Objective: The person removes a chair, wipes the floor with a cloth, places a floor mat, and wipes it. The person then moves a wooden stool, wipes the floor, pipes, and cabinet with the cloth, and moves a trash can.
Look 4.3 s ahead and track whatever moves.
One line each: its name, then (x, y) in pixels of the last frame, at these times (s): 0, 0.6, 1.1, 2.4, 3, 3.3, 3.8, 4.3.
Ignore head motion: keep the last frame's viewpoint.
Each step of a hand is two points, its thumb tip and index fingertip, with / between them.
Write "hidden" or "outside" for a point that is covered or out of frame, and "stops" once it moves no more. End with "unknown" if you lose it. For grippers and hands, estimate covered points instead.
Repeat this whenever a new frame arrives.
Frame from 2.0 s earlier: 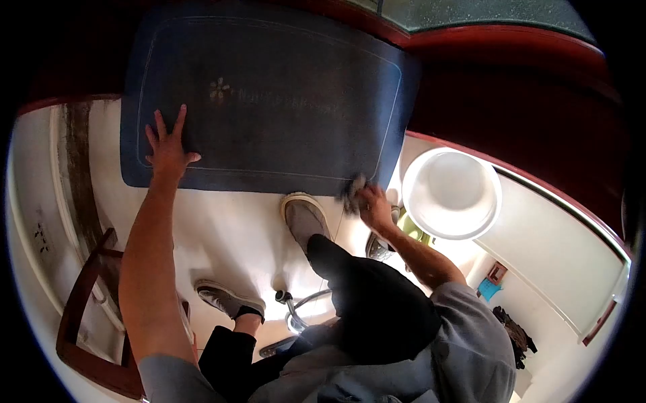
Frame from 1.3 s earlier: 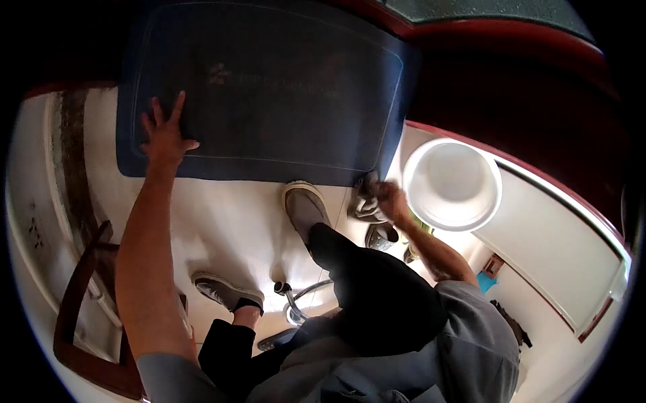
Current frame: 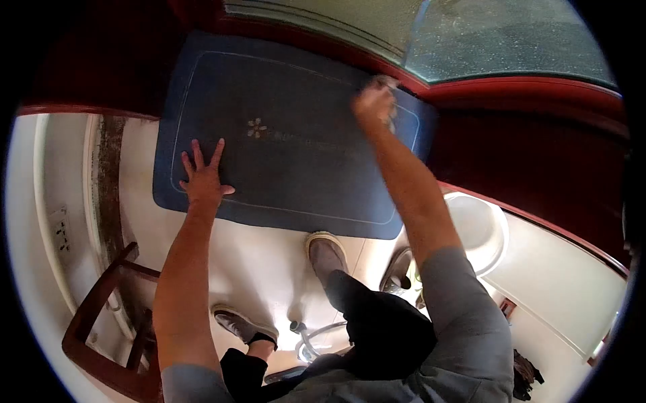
grey cloth: (385, 93) (235, 94) (158, 212) (138, 208) (259, 106) (258, 101) (304, 124) (264, 106)
left hand: (229, 193)/(222, 140) (228, 194)/(217, 145) (236, 186)/(225, 165) (247, 218)/(235, 195) (229, 190)/(210, 159) (245, 168)/(228, 130) (242, 179)/(232, 129) (242, 180)/(234, 128)
right hand: (347, 95)/(360, 86) (231, 103)/(226, 78) (162, 210)/(145, 208) (156, 208)/(141, 206) (266, 122)/(262, 93) (260, 125)/(261, 95) (323, 135)/(317, 111) (271, 133)/(264, 106)

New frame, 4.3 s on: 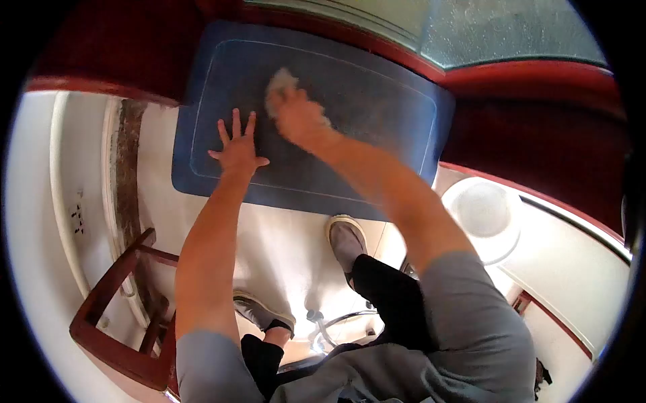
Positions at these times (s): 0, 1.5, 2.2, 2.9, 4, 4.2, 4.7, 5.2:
grey cloth: (284, 91) (358, 97) (403, 193) (381, 212) (423, 334) outside outside outside
red wooden stool: (129, 317) (129, 317) (129, 317) (129, 317) (129, 317) (129, 317) (129, 317) (147, 343)
left hand: (263, 163)/(254, 113) (263, 164)/(254, 113) (264, 165)/(255, 114) (239, 196)/(228, 182) outside outside outside outside
right hand: (291, 116)/(283, 92) (360, 130)/(362, 100) (399, 199)/(410, 178) (389, 219)/(390, 201) (428, 344)/(445, 323) outside outside outside/(152, 384)

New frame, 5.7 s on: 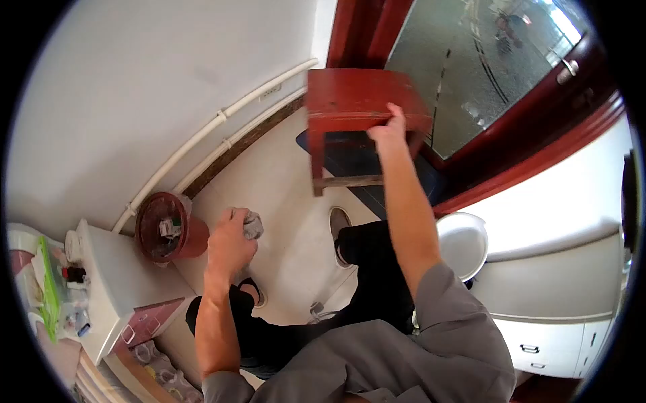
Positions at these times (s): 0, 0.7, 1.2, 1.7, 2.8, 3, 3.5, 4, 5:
grey cloth: (251, 225) (264, 219) (262, 207) (308, 115) (269, 155) (277, 131) (271, 149) (279, 200) (304, 160)
red wooden stool: (363, 121) (395, 137) (405, 142) stops
left hand: (248, 239)/(245, 213) (257, 233)/(261, 206) (229, 219)/(231, 200) (228, 307)/(227, 306) (218, 297)/(223, 294) (210, 287)/(214, 287) (222, 298)/(226, 299) (225, 297)/(230, 299) (216, 297)/(225, 297)
right hand: (387, 102)/(384, 95) (402, 131)/(389, 134) (259, 195)/(255, 194) (308, 115)/(310, 105) (277, 158)/(269, 152) (277, 142)/(269, 133) (280, 153)/(269, 144) (289, 197)/(280, 193) (311, 170)/(301, 161)

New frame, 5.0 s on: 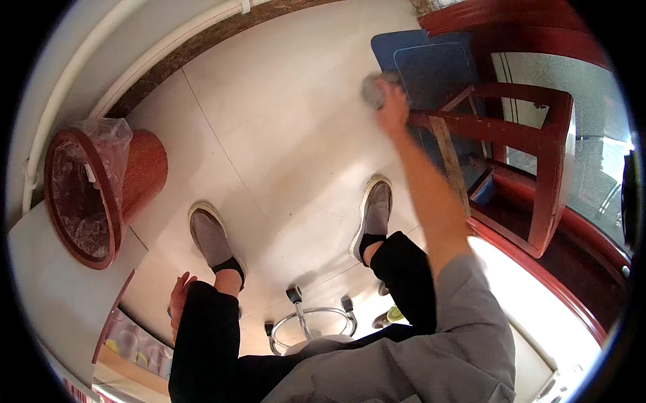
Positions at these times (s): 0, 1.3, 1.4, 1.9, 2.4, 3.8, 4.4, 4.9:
grey cloth: (376, 92) (382, 164) (342, 192) (359, 120) (355, 124) (293, 151) (329, 200) (336, 217)
red trash can with plastic liner: (99, 191) (99, 191) (99, 191) (99, 191) (96, 185) (160, 373) (235, 398) outside
left hand: (175, 276)/(187, 272) (177, 272)/(183, 263) (174, 268)/(181, 257) (98, 278)/(113, 244) (97, 249)/(103, 236) (193, 396)/(188, 381) (255, 400)/(255, 398) outside
right hand: (378, 114)/(370, 92) (375, 172)/(388, 155) (349, 201)/(355, 182) (356, 138)/(362, 121) (352, 141)/(359, 124) (298, 143)/(289, 138) (335, 189)/(316, 183) (356, 215)/(341, 198)

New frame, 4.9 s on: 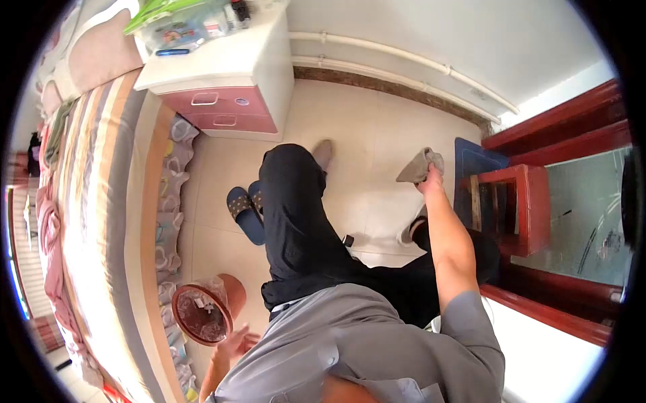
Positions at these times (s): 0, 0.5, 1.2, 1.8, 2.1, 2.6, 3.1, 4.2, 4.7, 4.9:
grey cloth: (420, 166) (398, 152) (350, 129) (309, 95) (304, 102) (338, 68) (362, 69) (362, 41) (383, 51) (428, 66)
left hand: (233, 320)/(251, 329) (295, 34)/(303, 30) (301, 47)/(303, 45) (300, 48)/(298, 48) (297, 47)/(293, 47) (299, 46)/(295, 46) (295, 47)/(293, 46) (307, 45)/(296, 45) (303, 44)/(291, 44) (302, 42)/(292, 44)
right hand: (432, 161)/(425, 160) (403, 146)/(406, 147) (356, 129)/(356, 118) (313, 99)/(311, 89) (304, 108)/(302, 99) (338, 74)/(341, 62) (367, 76)/(363, 64) (360, 51)/(365, 37) (386, 55)/(385, 41) (429, 68)/(434, 57)

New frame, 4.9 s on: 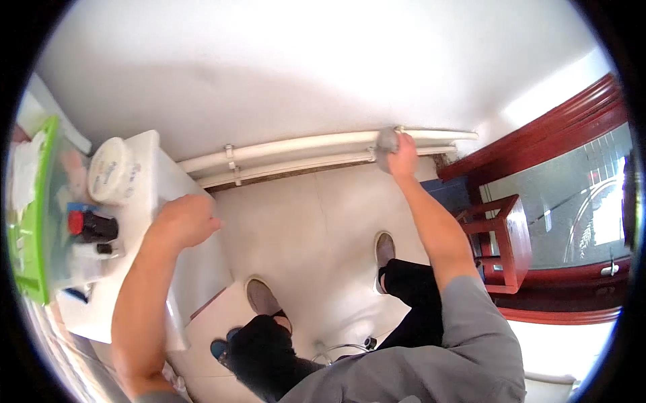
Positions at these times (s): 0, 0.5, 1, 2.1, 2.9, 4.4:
grey cloth: (387, 148) (255, 183) (265, 172) (276, 209) (340, 147) (291, 222)
left hand: (216, 220)/(202, 222) (179, 140)/(194, 139) (189, 142)/(196, 140) (197, 145)/(203, 144) (197, 141)/(202, 141) (198, 148)/(202, 150)
right hand: (388, 150)/(393, 133) (263, 188)/(259, 167) (267, 170)/(273, 153) (293, 173)/(281, 181) (336, 160)/(336, 143) (302, 195)/(298, 200)

